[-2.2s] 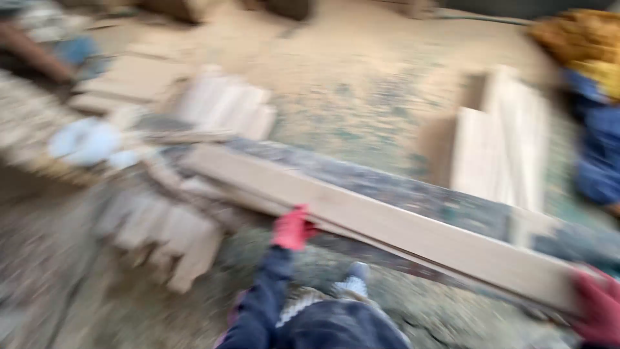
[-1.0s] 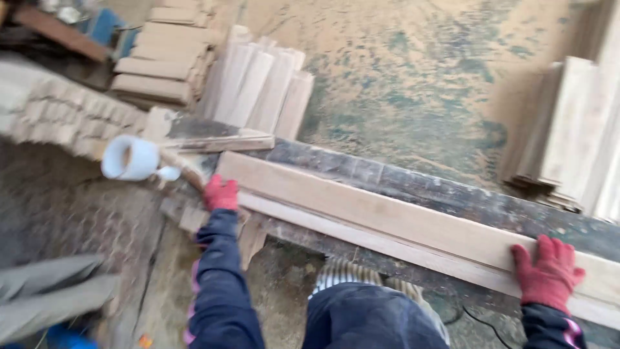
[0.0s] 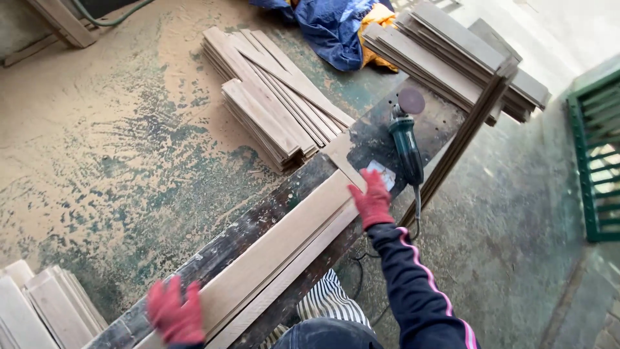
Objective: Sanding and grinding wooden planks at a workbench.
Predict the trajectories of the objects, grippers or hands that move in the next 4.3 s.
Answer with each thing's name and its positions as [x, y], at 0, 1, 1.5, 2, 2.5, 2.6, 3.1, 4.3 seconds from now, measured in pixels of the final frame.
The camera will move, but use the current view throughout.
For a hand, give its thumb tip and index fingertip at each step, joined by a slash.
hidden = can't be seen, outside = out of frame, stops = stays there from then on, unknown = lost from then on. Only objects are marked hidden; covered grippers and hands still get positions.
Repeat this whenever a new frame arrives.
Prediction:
teal angle grinder: [407, 143] [367, 207] [346, 240] outside outside outside outside [258, 304]
left hand: [198, 284]/[179, 275] [381, 202]/[359, 189] [356, 274]/[349, 237] outside outside outside outside [275, 331]/[266, 304]

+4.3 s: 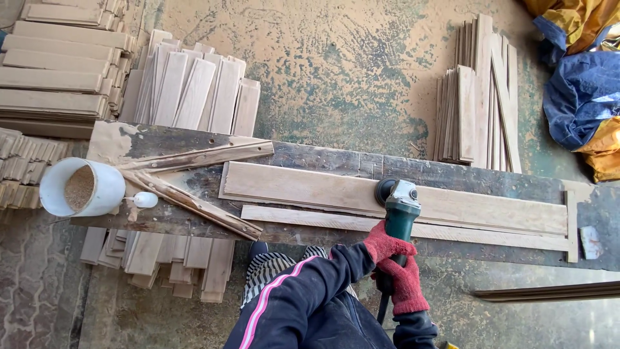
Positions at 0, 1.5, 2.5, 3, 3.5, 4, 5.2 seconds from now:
teal angle grinder: [398, 225] [358, 210] [279, 201] [363, 211] [335, 206] [257, 205] [290, 202]
left hand: [411, 252]/[399, 230] [369, 237]/[365, 224] [305, 214]/[294, 206] [380, 233]/[368, 221] [353, 228]/[345, 217] [284, 218]/[277, 211] [311, 222]/[305, 213]
right hand: [384, 263]/[390, 252] [352, 252]/[359, 234] [271, 245]/[281, 227] [352, 252]/[360, 239] [330, 250]/[336, 233] [250, 248]/[260, 230] [277, 248]/[286, 232]

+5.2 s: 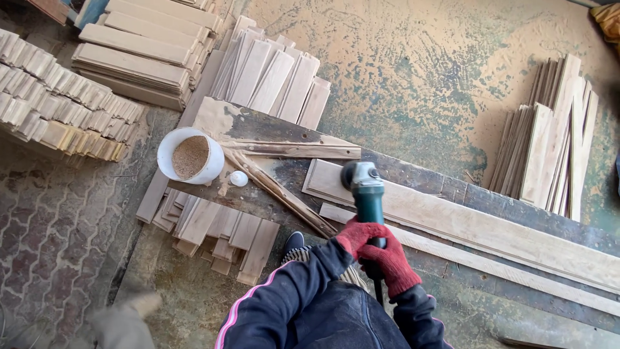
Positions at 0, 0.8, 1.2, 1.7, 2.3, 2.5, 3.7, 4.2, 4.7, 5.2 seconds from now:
teal angle grinder: [369, 206] [333, 204] [337, 202] [369, 205] [419, 234] [371, 219] [430, 240] [400, 229] [373, 221] [409, 227]
left hand: [385, 229]/[373, 218] [353, 224]/[343, 216] [357, 219]/[348, 211] [383, 230]/[376, 220] [426, 259]/[422, 247] [386, 233]/[380, 228] [442, 257]/[435, 247] [415, 248]/[408, 239] [391, 239]/[384, 232] [420, 245]/[414, 237]
right hand: [360, 248]/[367, 234] [329, 249]/[334, 234] [332, 243]/[339, 232] [363, 249]/[371, 232] [399, 270]/[401, 260] [362, 261]/[368, 249] [410, 274]/[412, 268] [388, 271]/[392, 260] [368, 268]/[373, 248] [393, 268]/[398, 257]

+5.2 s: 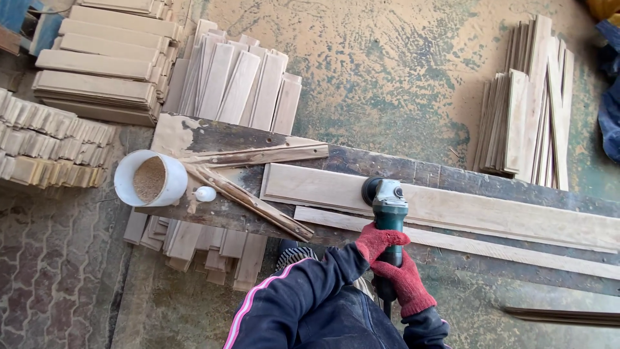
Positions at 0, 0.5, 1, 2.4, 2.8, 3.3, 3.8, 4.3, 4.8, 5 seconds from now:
teal angle grinder: [389, 223] [322, 205] [415, 221] [344, 204] [430, 229] [399, 228] [314, 214] [359, 212] [428, 225] [399, 218]
left hand: [401, 241]/[396, 232] [341, 211]/[332, 209] [429, 234]/[423, 228] [360, 210]/[353, 206] [444, 243]/[435, 234] [414, 245]/[407, 236] [333, 219]/[326, 214] [377, 220]/[368, 214] [444, 240]/[433, 233] [415, 231]/[406, 224]
right hand: [376, 266]/[382, 254] [313, 255]/[326, 239] [402, 258]/[404, 251] [332, 246]/[344, 238] [416, 266]/[416, 259] [389, 271]/[392, 261] [299, 264]/[313, 249] [348, 261]/[360, 249] [417, 265]/[416, 258] [393, 260]/[394, 252]

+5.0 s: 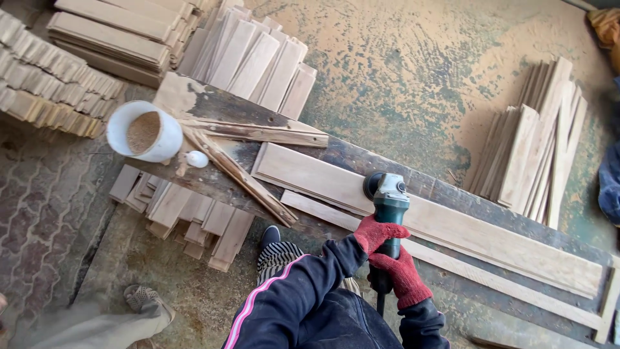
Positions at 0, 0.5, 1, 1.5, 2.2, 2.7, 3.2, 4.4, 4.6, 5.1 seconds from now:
teal angle grinder: [388, 218] [285, 179] [406, 227] [383, 229] [288, 196] [407, 243] [381, 238] [364, 233] [418, 262] [385, 247]
left hand: [402, 234]/[394, 225] [305, 184]/[298, 183] [419, 243]/[410, 237] [394, 247]/[387, 237] [308, 201]/[302, 199] [420, 260]/[412, 250] [393, 258]/[387, 247] [378, 253]/[372, 242] [430, 280]/[422, 268] [397, 267]/[391, 254]
right hand: [376, 259]/[378, 251] [268, 226]/[282, 213] [388, 264]/[389, 258] [365, 270]/[367, 263] [271, 246]/[288, 235] [388, 280]/[388, 275] [363, 282]/[367, 273] [353, 280]/[358, 270] [396, 296]/[396, 291] [369, 290]/[372, 280]

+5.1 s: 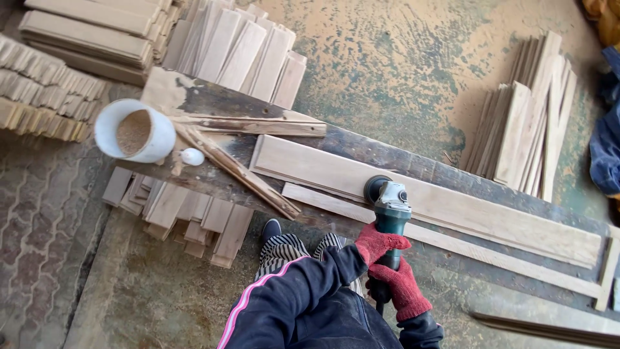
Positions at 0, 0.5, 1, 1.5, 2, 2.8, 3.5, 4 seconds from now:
teal angle grinder: [389, 227] [289, 196] [287, 197] [416, 233] [398, 219] [322, 182] [411, 222] [291, 181]
left hand: [403, 245]/[396, 233] [307, 205]/[302, 200] [307, 200]/[301, 199] [431, 250]/[421, 241] [412, 235]/[403, 228] [342, 192]/[334, 188] [426, 236]/[417, 228] [309, 187]/[302, 184]
right hand: [376, 270]/[378, 260] [282, 246]/[293, 234] [279, 246]/[291, 235] [402, 273]/[400, 268] [385, 261]/[386, 254] [312, 232]/[325, 221] [393, 259]/[392, 254] [278, 230]/[291, 218]

